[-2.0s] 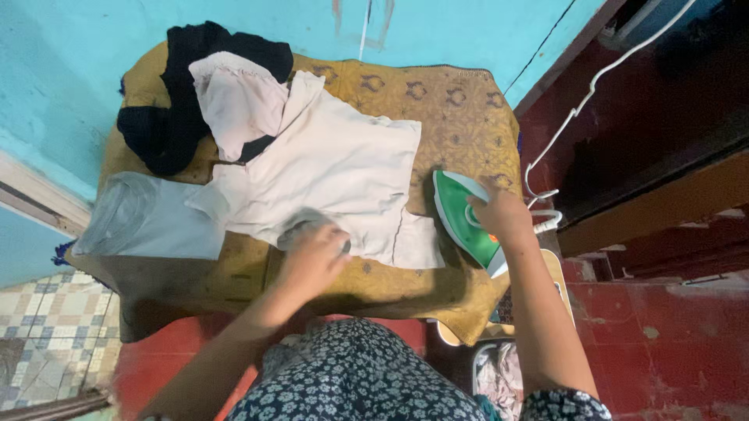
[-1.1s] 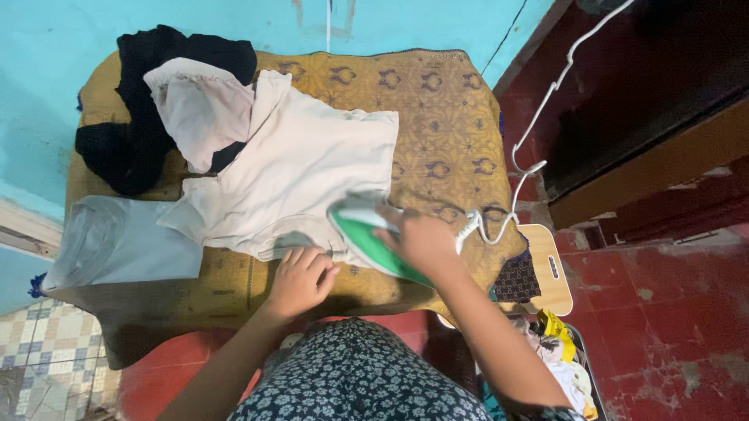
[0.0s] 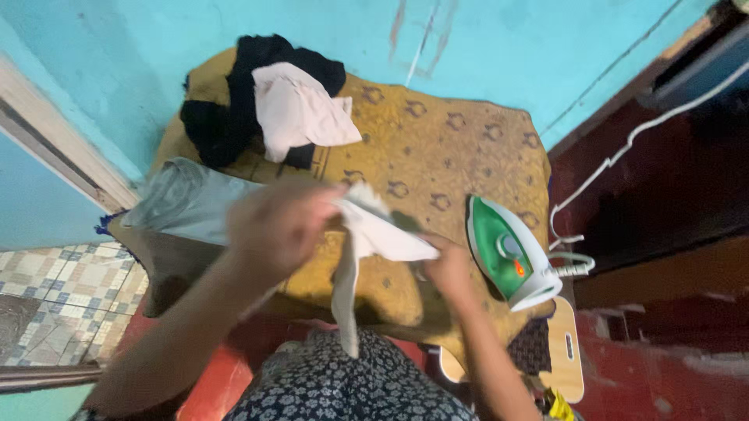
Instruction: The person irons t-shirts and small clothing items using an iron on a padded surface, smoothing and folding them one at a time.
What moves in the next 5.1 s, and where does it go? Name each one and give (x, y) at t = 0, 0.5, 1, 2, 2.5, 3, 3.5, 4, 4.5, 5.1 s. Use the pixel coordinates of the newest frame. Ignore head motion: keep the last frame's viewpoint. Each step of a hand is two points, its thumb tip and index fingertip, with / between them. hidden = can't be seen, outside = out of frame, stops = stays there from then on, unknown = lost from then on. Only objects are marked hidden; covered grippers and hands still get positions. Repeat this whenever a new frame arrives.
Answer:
green and white iron: (508, 253) (508, 253) (505, 240) (385, 277) (336, 221) (305, 204) (350, 168) (332, 196) (442, 195) (421, 236)
cream Marvel t-shirt: (372, 237) (374, 225) (377, 226) (372, 218) (368, 208) (369, 212) (347, 220) (360, 203) (358, 223) (356, 210)
left hand: (331, 204)/(332, 188) (298, 81)/(296, 79) (290, 213)/(276, 204) (285, 209)/(276, 197) (276, 185)/(279, 180) (340, 145)/(343, 142) (341, 127)/(336, 114) (342, 131)/(332, 122) (338, 134)/(327, 121) (316, 226)/(310, 200)
right hand: (422, 259)/(422, 236) (504, 186)/(511, 180) (510, 226)/(531, 241) (386, 279)/(407, 263) (332, 232)/(356, 214) (304, 223)/(336, 219) (355, 178)/(384, 178) (338, 214)/(367, 213) (440, 195)/(467, 204) (419, 241)/(443, 222)

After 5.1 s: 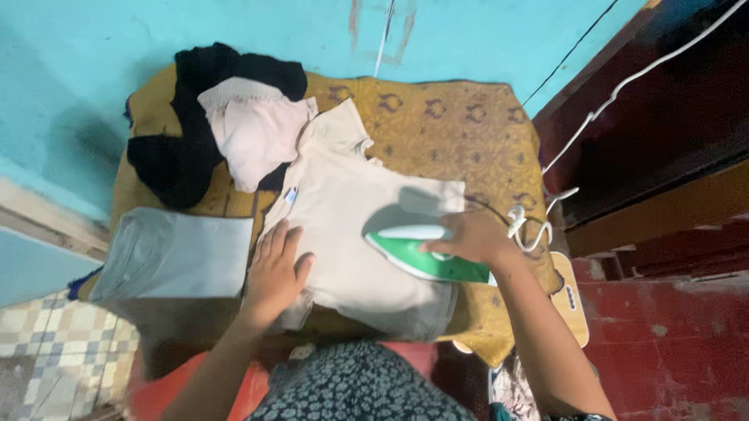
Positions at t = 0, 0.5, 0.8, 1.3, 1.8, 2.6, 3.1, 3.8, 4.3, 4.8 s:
green and white iron: (428, 253) (473, 316) (527, 261) (645, 356) stops
cream Marvel t-shirt: (351, 228) (355, 234) (359, 236) (362, 239) (382, 270) (361, 215) (385, 275) (374, 246) (367, 227) (375, 214)
left hand: (312, 255)/(299, 228) (322, 252)/(314, 241) (443, 289)/(431, 285) (434, 286)/(432, 285) (468, 373)/(462, 368) (394, 176)/(387, 148) (460, 295)/(470, 259) (312, 165)/(330, 168) (212, 161)/(207, 158) (219, 162)/(185, 137)
right hand: (424, 251)/(443, 222) (437, 270)/(466, 256) (499, 210)/(528, 199) (474, 262)/(475, 256) (390, 264)/(383, 254) (387, 215)/(380, 202) (435, 222)/(426, 210) (392, 248)/(392, 229) (490, 291)/(475, 250) (547, 159)/(564, 130)

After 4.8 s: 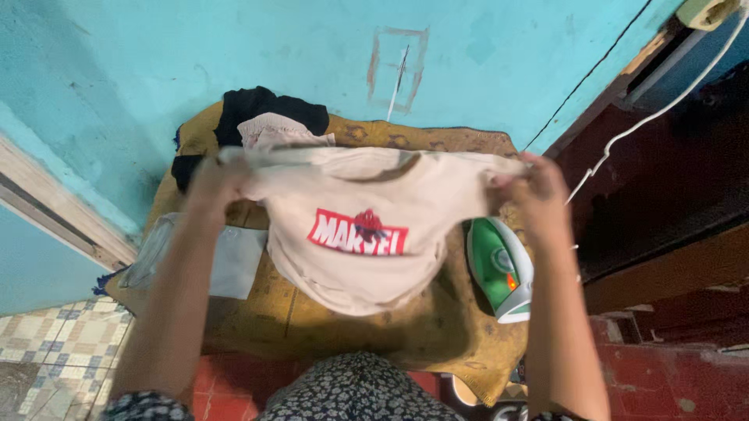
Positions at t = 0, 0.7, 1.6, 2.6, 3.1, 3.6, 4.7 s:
cream Marvel t-shirt: (360, 222) (351, 228) (377, 223) (372, 260) (376, 197) (364, 241) (341, 310)
left hand: (237, 169)/(215, 148) (297, 248)/(294, 250) (242, 150)/(247, 127) (182, 222)/(204, 207) (200, 76)/(222, 53) (272, 309)/(274, 282) (314, 252)/(322, 246)
right hand: (509, 183)/(524, 161) (419, 277)/(418, 261) (549, 144)/(554, 121) (549, 285)/(519, 260) (553, 129)/(536, 109) (462, 308)/(451, 283) (415, 249)/(419, 233)

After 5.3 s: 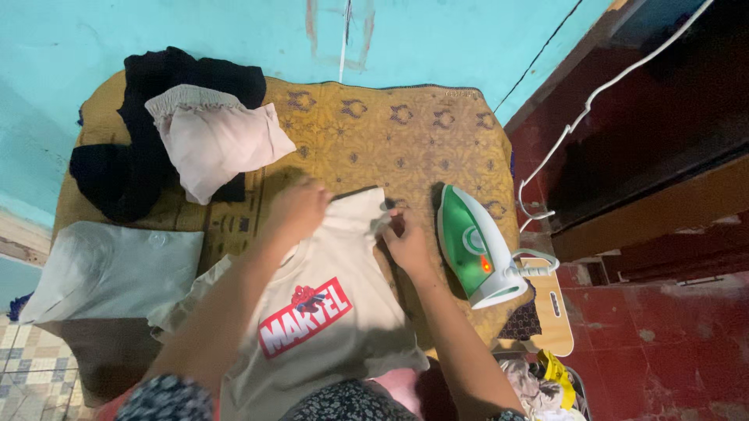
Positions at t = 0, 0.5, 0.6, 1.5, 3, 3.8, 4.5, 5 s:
green and white iron: (477, 246) (477, 246) (477, 246) (386, 236) (387, 223) (399, 228) (472, 248) (472, 248)
cream Marvel t-shirt: (316, 313) (319, 302) (321, 304) (322, 309) (316, 312) (313, 315) (323, 300) (376, 141)
left hand: (324, 197)/(318, 198) (377, 185)/(371, 185) (380, 187)/(371, 187) (347, 202)/(338, 206) (323, 212)/(314, 212) (321, 215)/(310, 214) (340, 207)/(334, 194) (325, 165)/(336, 153)
right hand: (387, 229)/(391, 216) (384, 227)/(385, 214) (384, 232)/(382, 215) (382, 221)/(397, 204) (367, 204)/(379, 194) (369, 205)/(383, 197) (391, 202)/(396, 193) (460, 186)/(439, 164)

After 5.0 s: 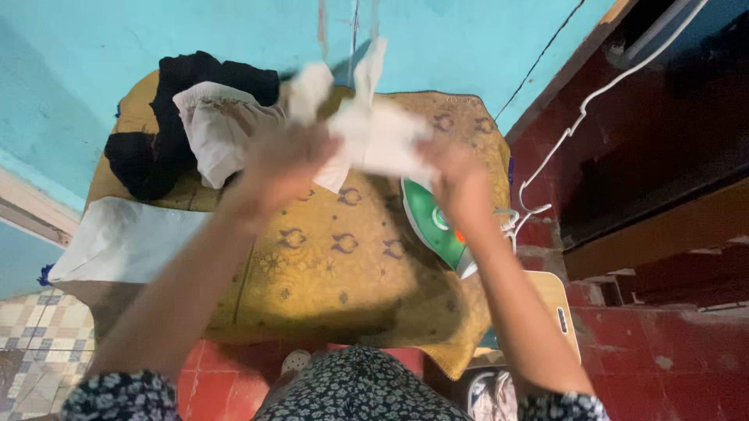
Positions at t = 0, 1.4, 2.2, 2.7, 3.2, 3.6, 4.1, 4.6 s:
green and white iron: (439, 225) (386, 266) (376, 251) (421, 268) (449, 249) stops
cream Marvel t-shirt: (363, 129) (344, 187) (349, 186) (346, 193) (339, 208) (291, 251) (286, 204) (313, 141)
left hand: (318, 151)/(329, 141) (308, 252)/(310, 249) (287, 236)/(291, 234) (313, 244)/(297, 246) (321, 282)/(309, 277) (210, 258)/(204, 245) (187, 75)/(190, 74) (213, 147)/(230, 152)
right hand: (437, 172)/(417, 148) (371, 266)/(385, 247) (352, 241)/(373, 230) (404, 256)/(421, 245) (348, 245)/(361, 203) (376, 211)/(365, 187) (421, 160)/(438, 142) (409, 224)/(394, 215)

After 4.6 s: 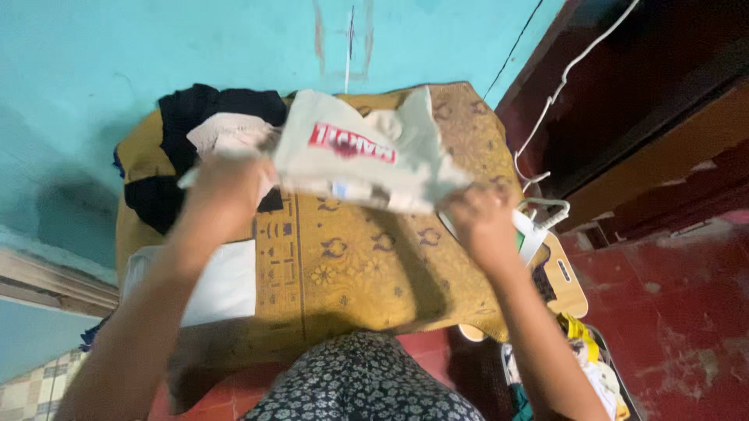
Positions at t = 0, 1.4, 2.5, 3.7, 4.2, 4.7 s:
cream Marvel t-shirt: (357, 152) (347, 183) (346, 182) (352, 185) stops
left hand: (258, 176)/(273, 178) (408, 272)/(403, 242) (408, 275)/(398, 238) (407, 276)/(398, 241) stops
right hand: (461, 214)/(446, 208) (425, 273)/(426, 269) (427, 263)/(427, 266) (433, 277)/(449, 276) (427, 274)/(439, 271) (423, 275)/(421, 264)

